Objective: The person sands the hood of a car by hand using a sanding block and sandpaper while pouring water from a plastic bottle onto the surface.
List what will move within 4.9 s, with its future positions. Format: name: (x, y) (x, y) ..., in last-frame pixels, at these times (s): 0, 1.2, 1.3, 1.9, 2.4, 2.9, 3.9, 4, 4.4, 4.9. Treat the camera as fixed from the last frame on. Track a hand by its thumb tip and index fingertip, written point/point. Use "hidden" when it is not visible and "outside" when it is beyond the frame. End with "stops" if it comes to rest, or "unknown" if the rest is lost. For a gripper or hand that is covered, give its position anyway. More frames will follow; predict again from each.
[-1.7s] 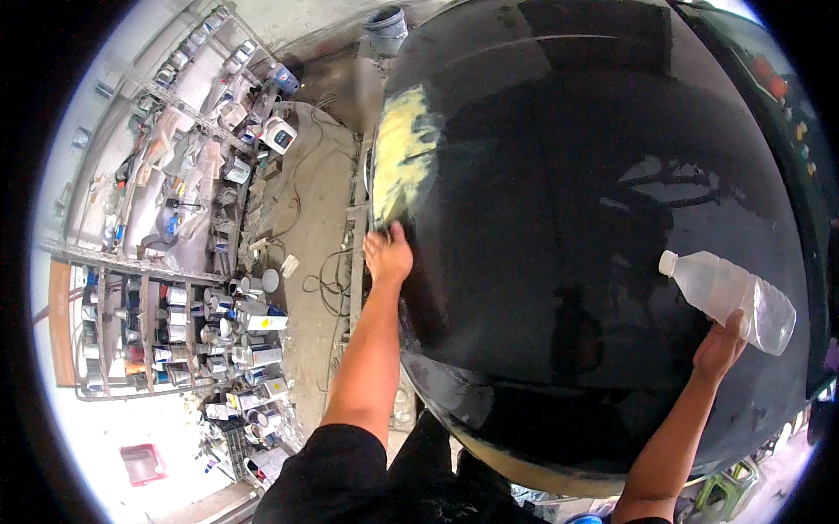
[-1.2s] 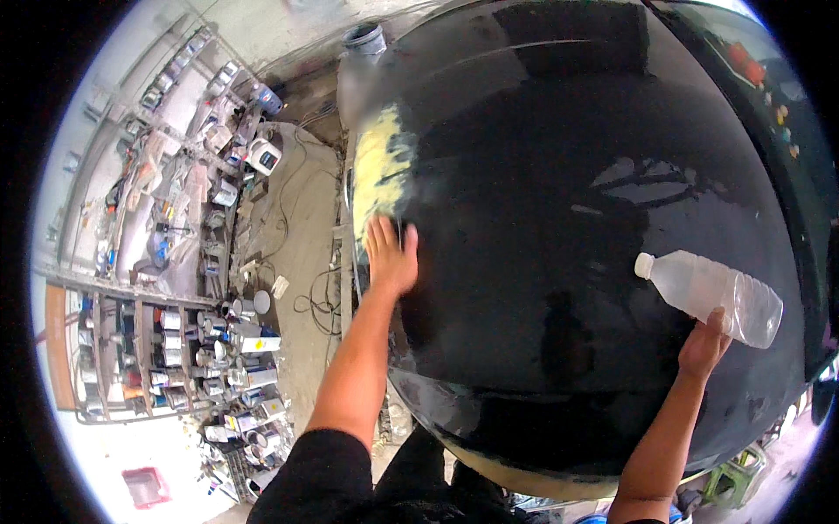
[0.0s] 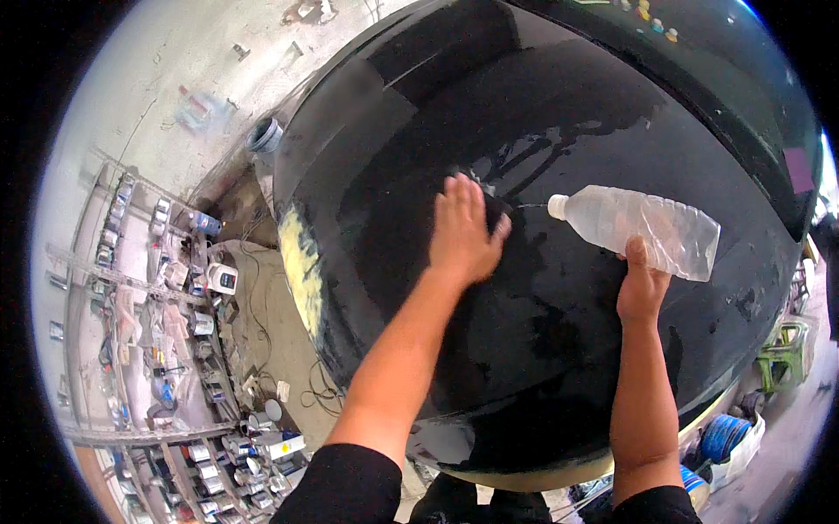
clear plastic water bottle: (638, 229) (669, 233) (668, 232) (653, 231) (648, 231) (577, 347) (633, 494) (632, 498) (642, 481) (718, 396)
black sandpaper with yellow backing: (482, 210) (449, 225) (441, 212) (333, 280) (373, 264) (434, 318) (618, 487) (618, 490) (652, 456) (753, 357)
left hand: (501, 227)/(470, 188) (454, 246)/(461, 198) (455, 231)/(458, 184) (358, 269)/(344, 242) (352, 296)/(352, 257) (399, 316)/(416, 290) (599, 474)/(630, 458) (606, 483)/(639, 461) (643, 464)/(662, 415) (722, 379)/(717, 357)
right hand: (630, 241)/(643, 221) (662, 238)/(668, 226) (659, 236)/(667, 224) (645, 240)/(655, 223) (635, 244)/(648, 222) (542, 366)/(568, 336) (650, 489)/(661, 502) (648, 490)/(655, 503) (647, 493)/(660, 461) (774, 370)/(769, 365)

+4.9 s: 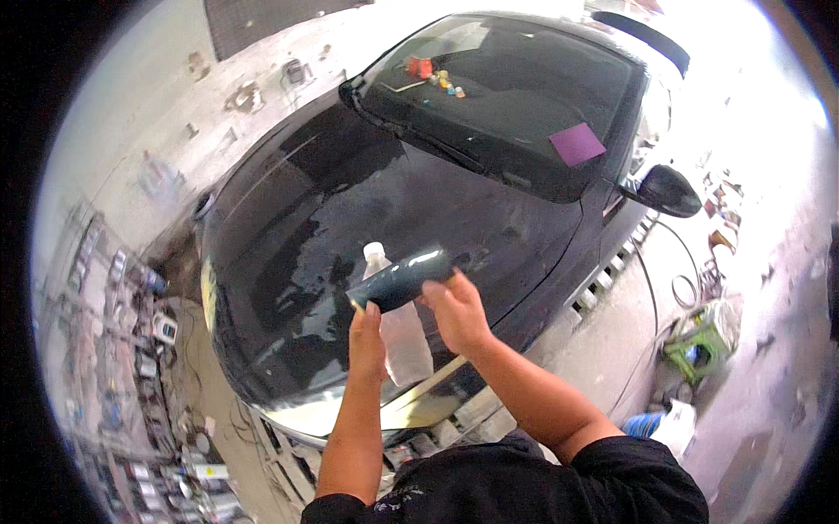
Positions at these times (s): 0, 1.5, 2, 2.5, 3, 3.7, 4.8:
clear plastic water bottle: (400, 325) (393, 220) (393, 198) (388, 191) (373, 206) (361, 219) (356, 228)
black sandpaper with yellow backing: (400, 280) (447, 198) (442, 193) (433, 185) (396, 169) (427, 198) (412, 187)
left hand: (369, 300)/(383, 293) (367, 222)/(394, 205) (359, 219)/(379, 190) (380, 202)/(379, 186) (382, 198)/(378, 197) (382, 206)/(369, 208) (376, 211)/(364, 214)
right hand: (424, 283)/(418, 282) (443, 207)/(446, 175) (441, 206)/(446, 174) (427, 193)/(429, 164) (395, 178)/(401, 153) (418, 204)/(415, 173) (407, 190)/(396, 165)

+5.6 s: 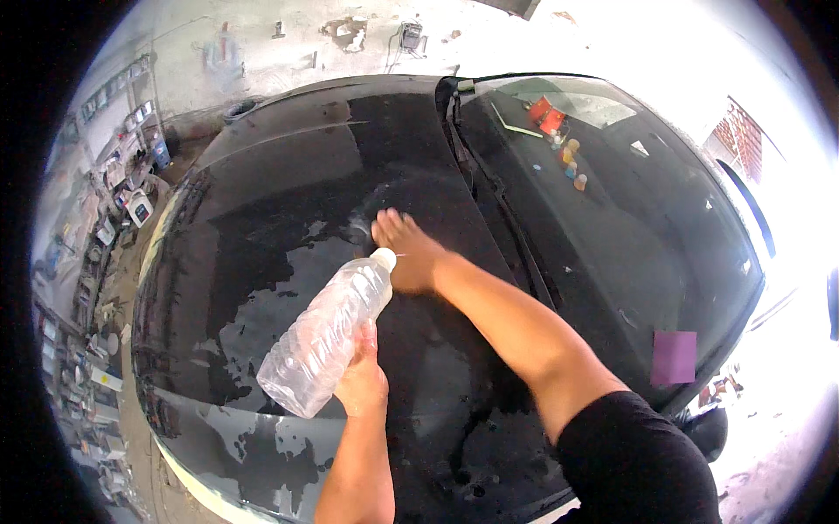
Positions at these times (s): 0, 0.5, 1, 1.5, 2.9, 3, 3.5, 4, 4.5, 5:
clear plastic water bottle: (328, 333) (312, 331) (322, 325) (315, 316) (368, 305) (369, 307) (289, 342) (227, 377) (224, 379) (220, 382)
black sandpaper with yellow backing: (421, 294) (398, 293) (423, 321) (471, 375) (535, 400) (468, 406) (419, 424) (391, 425) (378, 429) (338, 428)
left hand: (362, 325)/(344, 316) (346, 322)/(336, 313) (360, 319)/(336, 309) (339, 312)/(336, 306) (364, 312)/(371, 311) (364, 311)/(367, 308) (288, 351)/(295, 342) (219, 382)/(238, 376) stops
right hand: (375, 267)/(385, 222) (390, 313)/(401, 253) (415, 340)/(430, 282) (458, 383)/(476, 322) (508, 416)/(541, 361) (459, 421)/(488, 361) (418, 443)/(434, 374) (392, 448)/(397, 376) (374, 453)/(374, 381) (343, 451)/(340, 380)

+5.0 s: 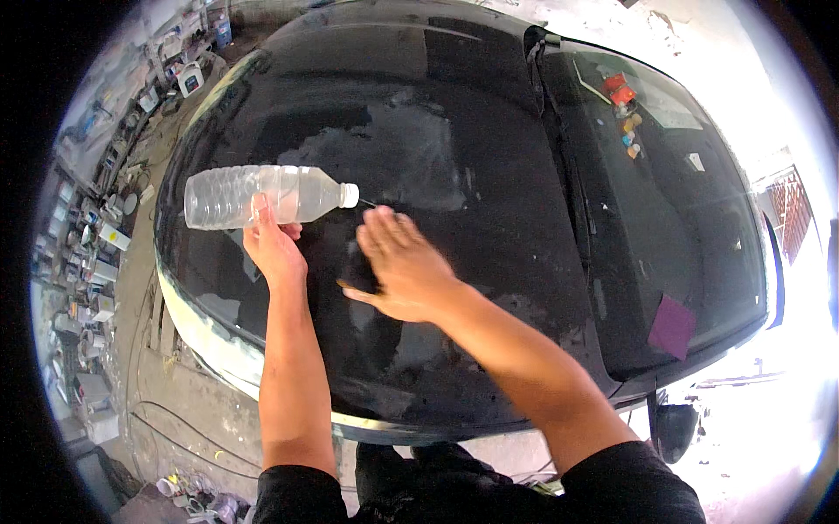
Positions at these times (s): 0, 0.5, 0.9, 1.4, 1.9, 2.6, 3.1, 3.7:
clear plastic water bottle: (265, 196) (246, 206) (239, 201) (300, 144) (315, 140) (315, 141) (306, 142) (295, 147)
black sandpaper with yellow backing: (363, 267) (326, 256) (382, 243) (391, 217) (397, 202) (524, 197) (513, 177) (450, 122)
left hand: (258, 194)/(277, 197) (239, 202)/(259, 203) (236, 198)/(251, 197) (310, 151)/(310, 152) (320, 142)/(325, 147) (341, 148)/(328, 136) (327, 142)/(312, 135) (326, 144)/(308, 137)
right hand: (360, 290)/(381, 222) (335, 282)/(345, 221) (384, 259)/(415, 201) (391, 228)/(422, 182) (394, 217)/(425, 171) (490, 208)/(519, 171) (477, 182)/(505, 152) (429, 130)/(458, 117)

